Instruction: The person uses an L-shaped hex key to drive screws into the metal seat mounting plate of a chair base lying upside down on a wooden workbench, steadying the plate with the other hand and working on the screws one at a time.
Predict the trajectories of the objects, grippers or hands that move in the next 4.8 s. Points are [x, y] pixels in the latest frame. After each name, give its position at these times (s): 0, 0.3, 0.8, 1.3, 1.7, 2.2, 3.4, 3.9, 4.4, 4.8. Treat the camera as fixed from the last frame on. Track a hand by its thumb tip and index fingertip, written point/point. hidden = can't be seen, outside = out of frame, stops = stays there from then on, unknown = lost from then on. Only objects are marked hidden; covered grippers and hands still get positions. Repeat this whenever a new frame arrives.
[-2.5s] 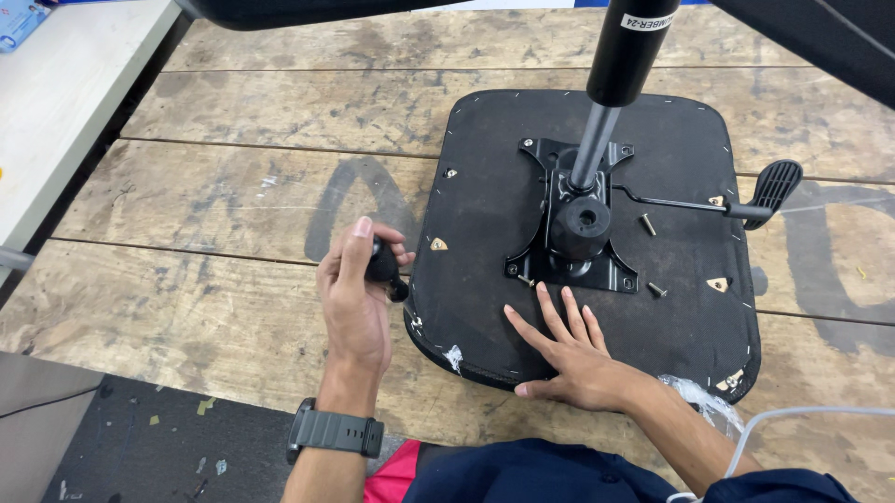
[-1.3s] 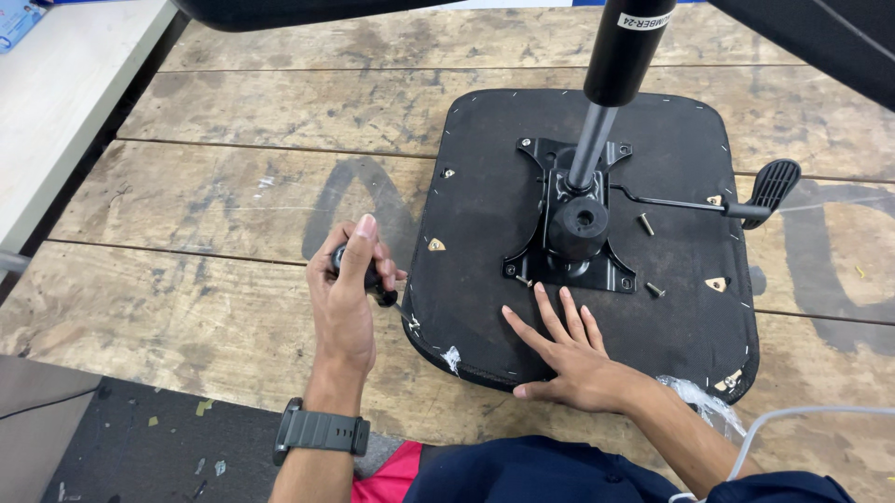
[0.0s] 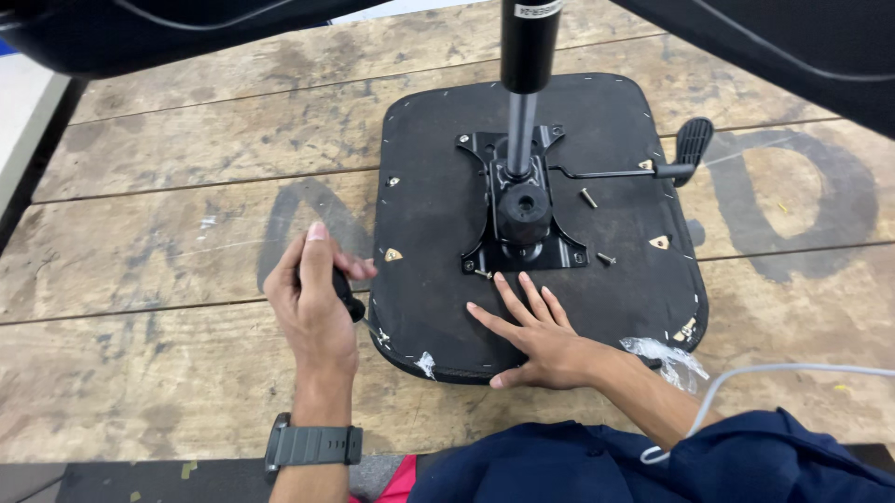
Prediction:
black-handled screwdriver: [344, 296] [345, 280] [359, 286] [366, 273] [373, 272] [365, 270] [333, 310] [352, 293] [347, 312] [351, 306]
left hand: [313, 230]/[345, 269] [331, 225]/[357, 269] [368, 239]/[393, 274] [379, 228]/[401, 264] [387, 226]/[397, 273] [339, 232]/[372, 239] [339, 249]/[319, 273] [316, 258]/[349, 273] [336, 257]/[332, 275] [331, 243]/[356, 259]
right hand: [491, 393]/[470, 310] [492, 393]/[468, 309] [500, 385]/[466, 332] [496, 376]/[470, 327] stops

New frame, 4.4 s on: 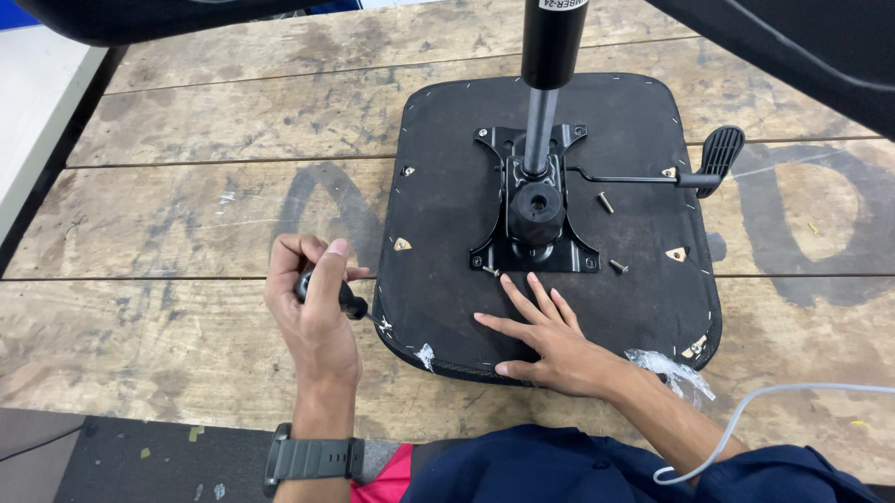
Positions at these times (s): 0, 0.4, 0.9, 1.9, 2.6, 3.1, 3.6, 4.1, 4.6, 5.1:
black-handled screwdriver: [343, 299] [346, 294] [340, 302] [340, 282] [343, 281] [336, 286] [345, 281] [355, 277] [347, 279] [345, 286]
left hand: [335, 244]/[330, 262] [330, 230]/[356, 248] [322, 243]/[354, 277] [330, 214]/[328, 240] [323, 229]/[328, 243] [307, 230]/[337, 256] [319, 236]/[336, 249] [343, 217]/[358, 237] [323, 236]/[336, 245] [339, 230]/[348, 226]

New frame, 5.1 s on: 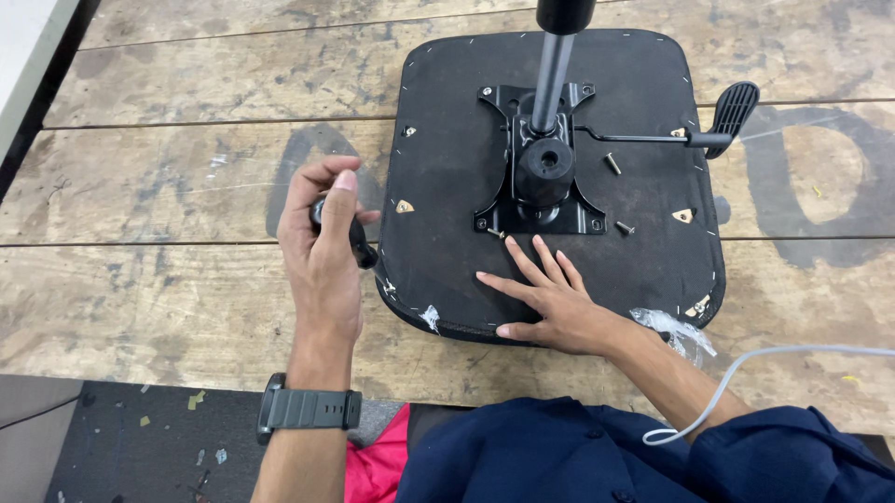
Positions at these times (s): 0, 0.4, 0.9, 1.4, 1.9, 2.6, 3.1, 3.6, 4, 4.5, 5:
black-handled screwdriver: [355, 240] [343, 248] [333, 263] [333, 239] [342, 250] [331, 256] [324, 257] [332, 249] stops
left hand: [350, 181]/[358, 177] [303, 206]/[333, 215] [321, 201]/[299, 212] [281, 202]/[321, 202] [338, 189]/[318, 202] [318, 208]/[295, 221] [312, 186]/[316, 212] [312, 181]/[329, 213] [316, 183]/[329, 213] [313, 186]/[327, 220] [310, 185]/[324, 219]

